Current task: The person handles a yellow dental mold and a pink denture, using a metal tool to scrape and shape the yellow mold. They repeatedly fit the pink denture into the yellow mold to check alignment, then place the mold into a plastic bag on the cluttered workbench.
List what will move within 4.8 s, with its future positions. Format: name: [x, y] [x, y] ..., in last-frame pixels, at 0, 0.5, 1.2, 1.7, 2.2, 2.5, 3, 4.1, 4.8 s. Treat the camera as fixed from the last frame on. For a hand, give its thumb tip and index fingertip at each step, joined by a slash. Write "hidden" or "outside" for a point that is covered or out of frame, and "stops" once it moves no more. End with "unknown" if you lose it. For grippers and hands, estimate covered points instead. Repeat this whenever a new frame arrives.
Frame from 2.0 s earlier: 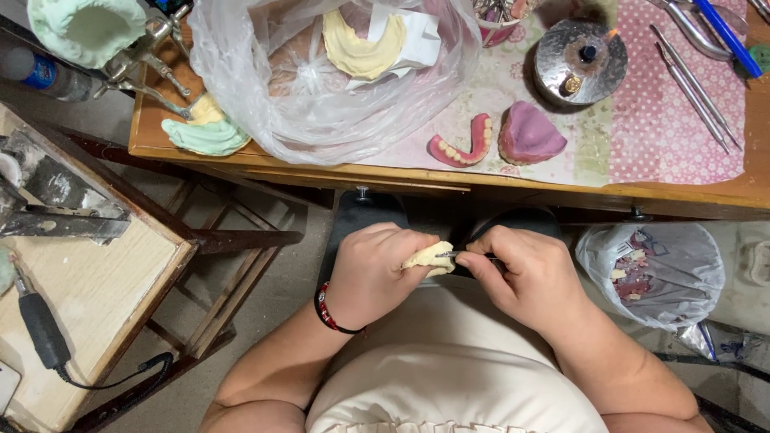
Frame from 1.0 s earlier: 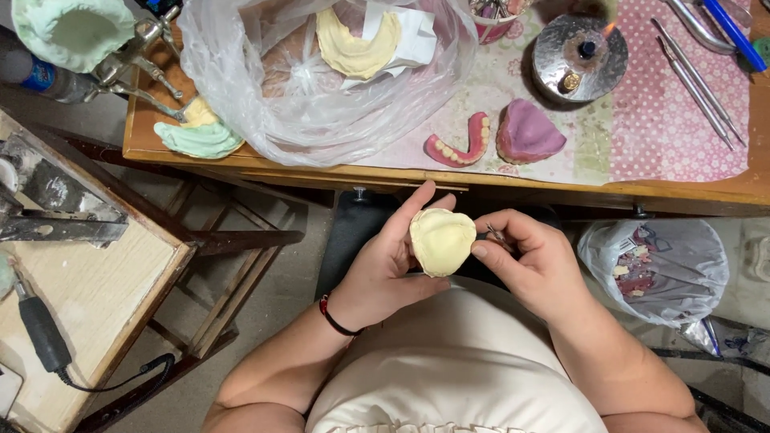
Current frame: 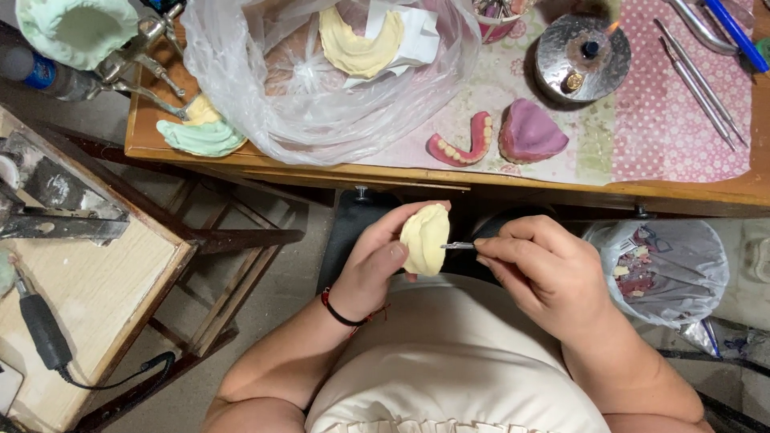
round yellow dental mold: [426, 239] [428, 241] [424, 246] [429, 254] [433, 236] [431, 239] [419, 242] [439, 259] [438, 262]
flat metal scalpel: [473, 245] [454, 254] [448, 252] [450, 254] [464, 238] [468, 233] [484, 225] [473, 263] [473, 260]
left hand: [408, 247]/[440, 199] [414, 213]/[439, 243] [416, 193]/[439, 265] [427, 205]/[450, 273] [421, 221]/[442, 220] [419, 221]/[439, 225] [396, 201]/[445, 235] [438, 279]/[448, 221] [435, 262]/[456, 228]
right hand: [486, 246]/[482, 246] [469, 251]/[464, 257] [466, 245]/[457, 256] [466, 245]/[456, 252] [473, 245]/[471, 242] [479, 243]/[473, 242] [500, 229]/[493, 223] [482, 258]/[480, 253] [480, 256]/[478, 252]

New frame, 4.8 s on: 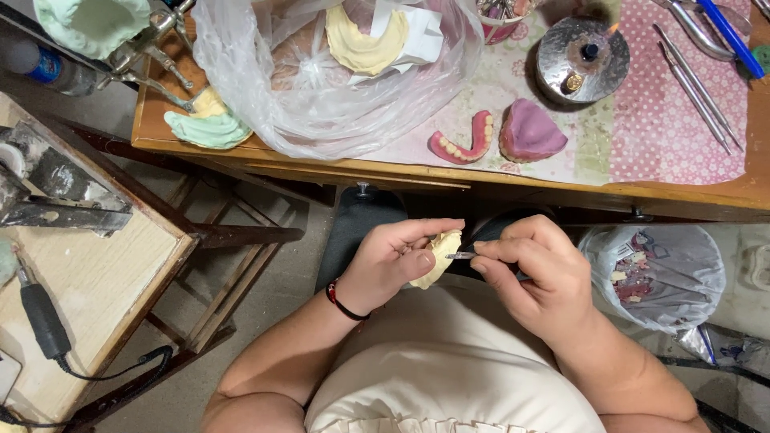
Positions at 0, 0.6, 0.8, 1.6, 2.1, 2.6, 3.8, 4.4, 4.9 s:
round yellow dental mold: [438, 257] [433, 247] [432, 248] [429, 263] [435, 253] [426, 255] [434, 242] [422, 225] [426, 235]
pink upper denture with palate: [531, 131] [531, 131] [531, 131] [531, 131] [531, 131] [531, 131] [531, 131] [531, 131] [534, 162]
flat metal scalpel: [472, 255] [469, 257] [466, 255] [488, 246] [493, 253] [477, 254] [480, 236] [617, 138] [653, 151]
left hand: [435, 256]/[456, 225] [442, 273]/[443, 217] [442, 271]/[443, 216] [432, 252]/[454, 240] [447, 259]/[446, 238] [425, 253]/[426, 237] [433, 242]/[430, 217] [434, 259]/[427, 192] [395, 228]/[433, 191]
right hand: [479, 252]/[477, 247] [471, 251]/[473, 257] [469, 249]/[471, 253] [467, 251]/[470, 231] [459, 265]/[461, 230] [480, 251]/[484, 257] [477, 237]/[473, 225] [628, 146]/[629, 141] [532, 185]/[552, 174]

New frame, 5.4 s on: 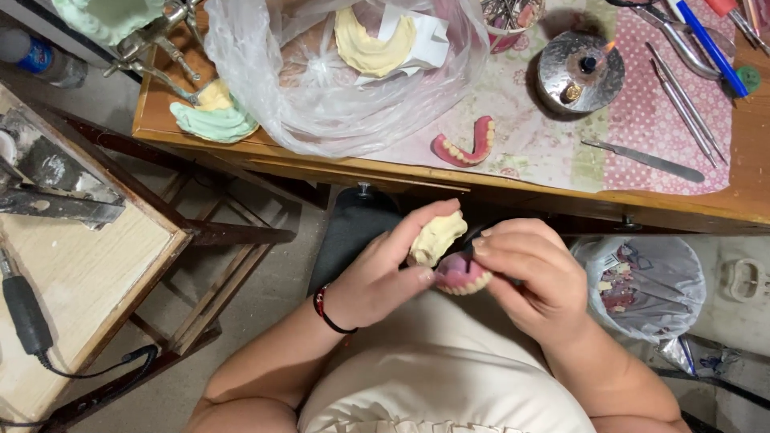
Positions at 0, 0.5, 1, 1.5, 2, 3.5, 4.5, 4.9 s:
round yellow dental mold: [438, 237] [452, 260] [461, 259] [457, 245] [450, 239] [449, 259] [462, 246] [469, 253]
pink upper denture with palate: [461, 274] [454, 274] [461, 282] [458, 270] [440, 252] [437, 264] [459, 273] [462, 273]
left hand: [428, 271]/[453, 206] [464, 299]/[474, 233] [453, 287]/[462, 252] [451, 255]/[466, 234] [440, 249]/[438, 224] [427, 245]/[441, 242] [449, 251]/[438, 236] [453, 254]/[453, 240]
right hand: [481, 277]/[480, 253] [473, 274]/[477, 262] [483, 275]/[482, 238] [470, 270]/[473, 242] [451, 269]/[476, 209] [444, 276]/[446, 247] [476, 266]/[490, 247] [481, 297]/[483, 236]

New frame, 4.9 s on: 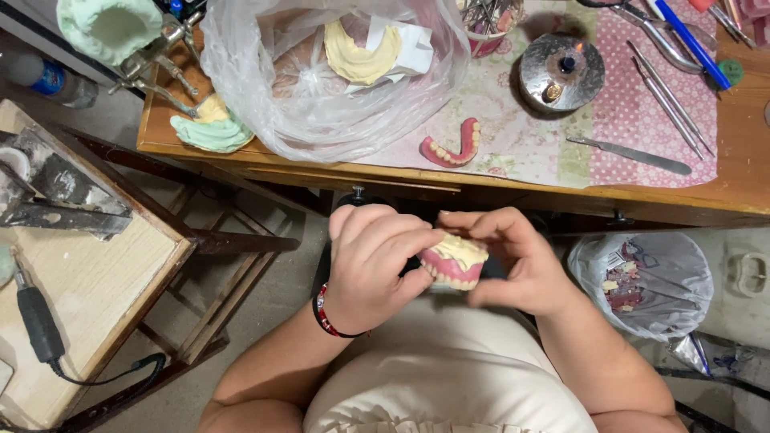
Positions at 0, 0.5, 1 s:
round yellow dental mold: [458, 250] [510, 228] [538, 216]
pink upper denture with palate: [451, 269] [497, 249] [526, 237]
left hand: [442, 251]/[440, 237] [507, 275]/[499, 214] [533, 234]/[539, 202]
right hand: [472, 293]/[472, 233] [549, 234]/[483, 182] [575, 234]/[517, 171]

